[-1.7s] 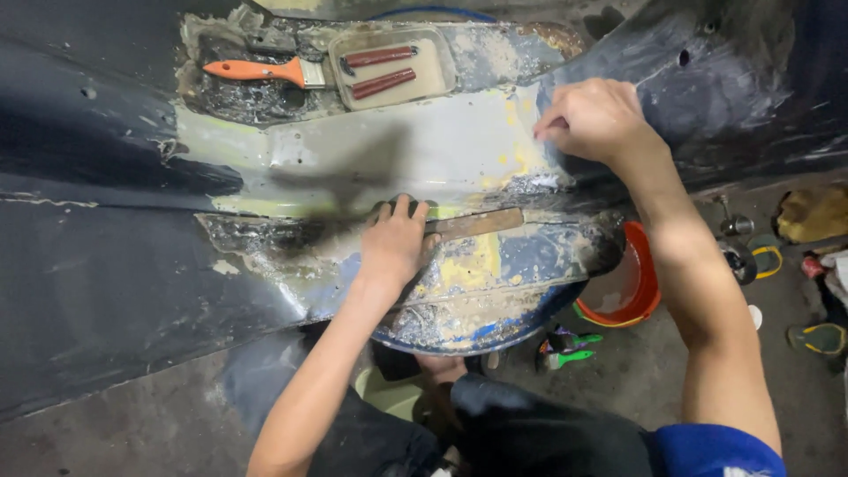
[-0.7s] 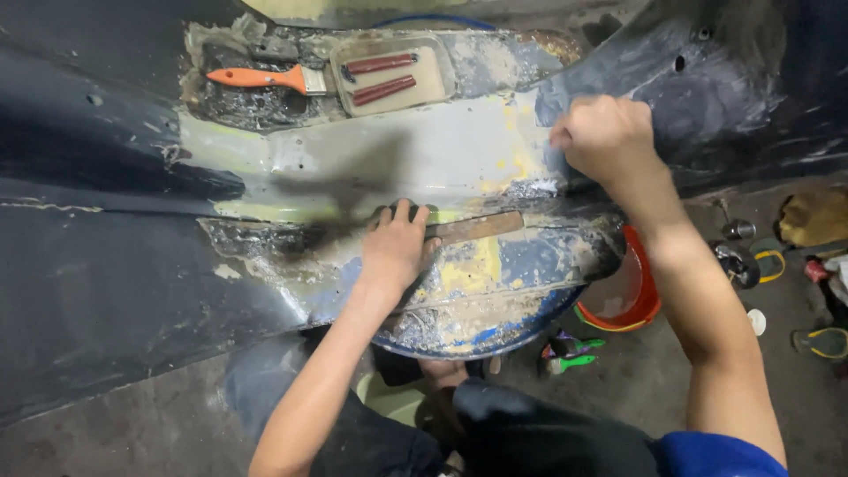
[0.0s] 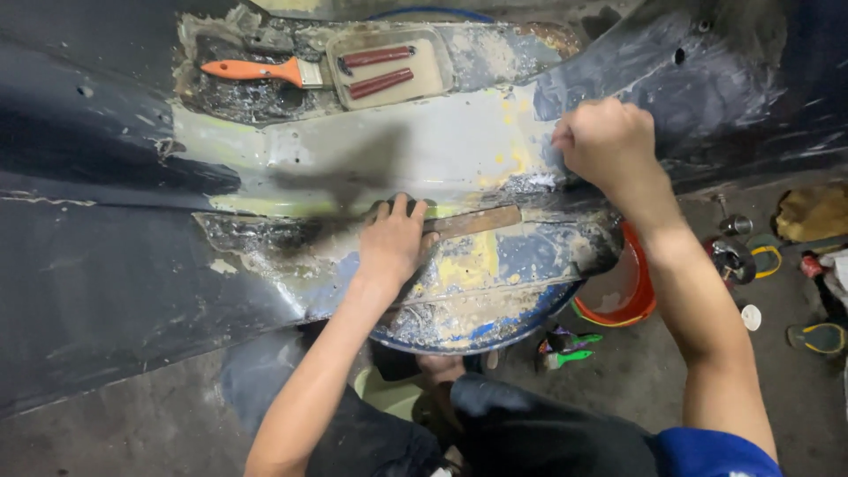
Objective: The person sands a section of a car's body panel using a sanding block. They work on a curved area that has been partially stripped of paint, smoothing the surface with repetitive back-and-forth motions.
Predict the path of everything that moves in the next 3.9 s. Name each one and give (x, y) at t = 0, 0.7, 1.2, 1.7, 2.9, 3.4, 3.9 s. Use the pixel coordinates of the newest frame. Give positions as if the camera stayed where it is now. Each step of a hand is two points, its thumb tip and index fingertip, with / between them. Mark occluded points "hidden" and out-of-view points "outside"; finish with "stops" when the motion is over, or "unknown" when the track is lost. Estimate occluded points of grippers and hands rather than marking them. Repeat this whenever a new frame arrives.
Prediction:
small dark red sanding block: (559, 139) (553, 161) (540, 165) (547, 175) (577, 195) (563, 194) (618, 200)
left hand: (434, 238)/(419, 218) (435, 240)/(420, 220) (435, 256)/(430, 218) (417, 256)/(416, 220) (452, 232)/(435, 223) (449, 241)/(441, 223) (449, 244)/(438, 222)
right hand: (565, 120)/(576, 138) (556, 169)/(557, 157) (544, 176)/(544, 156) (539, 182)/(538, 168) (563, 196)/(570, 189) (562, 193)/(563, 194) (603, 193)/(614, 208)

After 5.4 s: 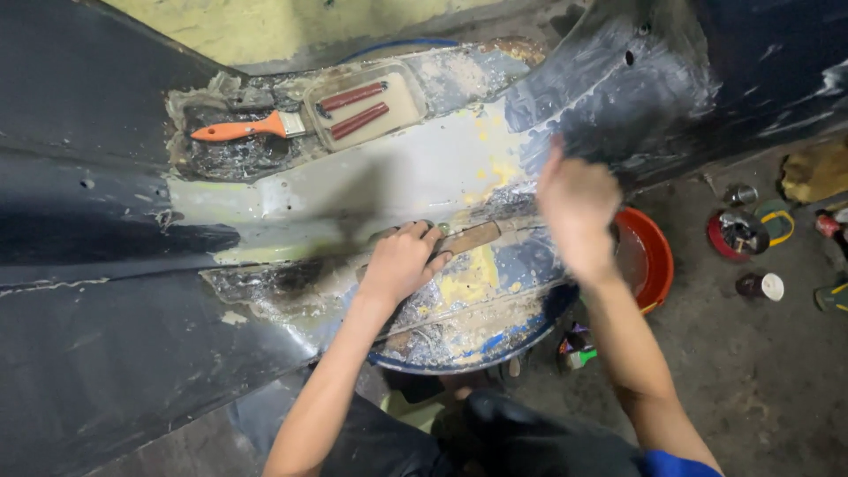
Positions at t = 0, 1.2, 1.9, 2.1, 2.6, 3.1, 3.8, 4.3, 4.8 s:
small dark red sanding block: (556, 146) (544, 137) (525, 90) (490, 100) (477, 101) (477, 101) (466, 98) stops
right hand: (544, 162)/(555, 189) (527, 150)/(538, 172) (529, 106)/(525, 92) (504, 102)/(496, 99) (485, 103)/(483, 103) (481, 101)/(473, 96) (471, 98)/(470, 98) (473, 97)/(480, 100) (476, 100)/(480, 106)

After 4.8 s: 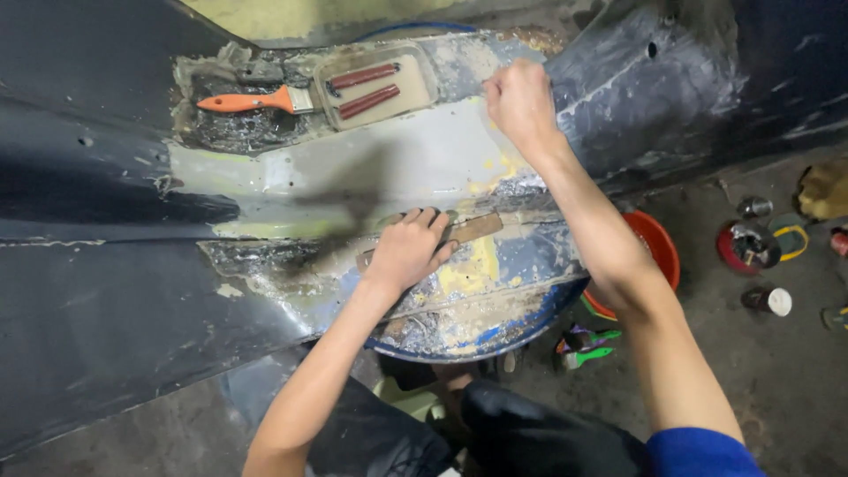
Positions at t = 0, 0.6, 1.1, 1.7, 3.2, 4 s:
small dark red sanding block: (488, 86) (482, 103) (459, 113) (490, 150) (440, 153) (429, 155)
left hand: (450, 243)/(439, 220) (450, 244)/(440, 222) (451, 243)/(439, 220) (446, 231)/(434, 217) (386, 186)/(377, 151) (418, 228)/(407, 166)
right hand: (495, 88)/(498, 95) (484, 99)/(482, 99) (471, 111)/(466, 113) (492, 158)/(497, 162) (430, 165)/(443, 165) (436, 149)/(434, 144)

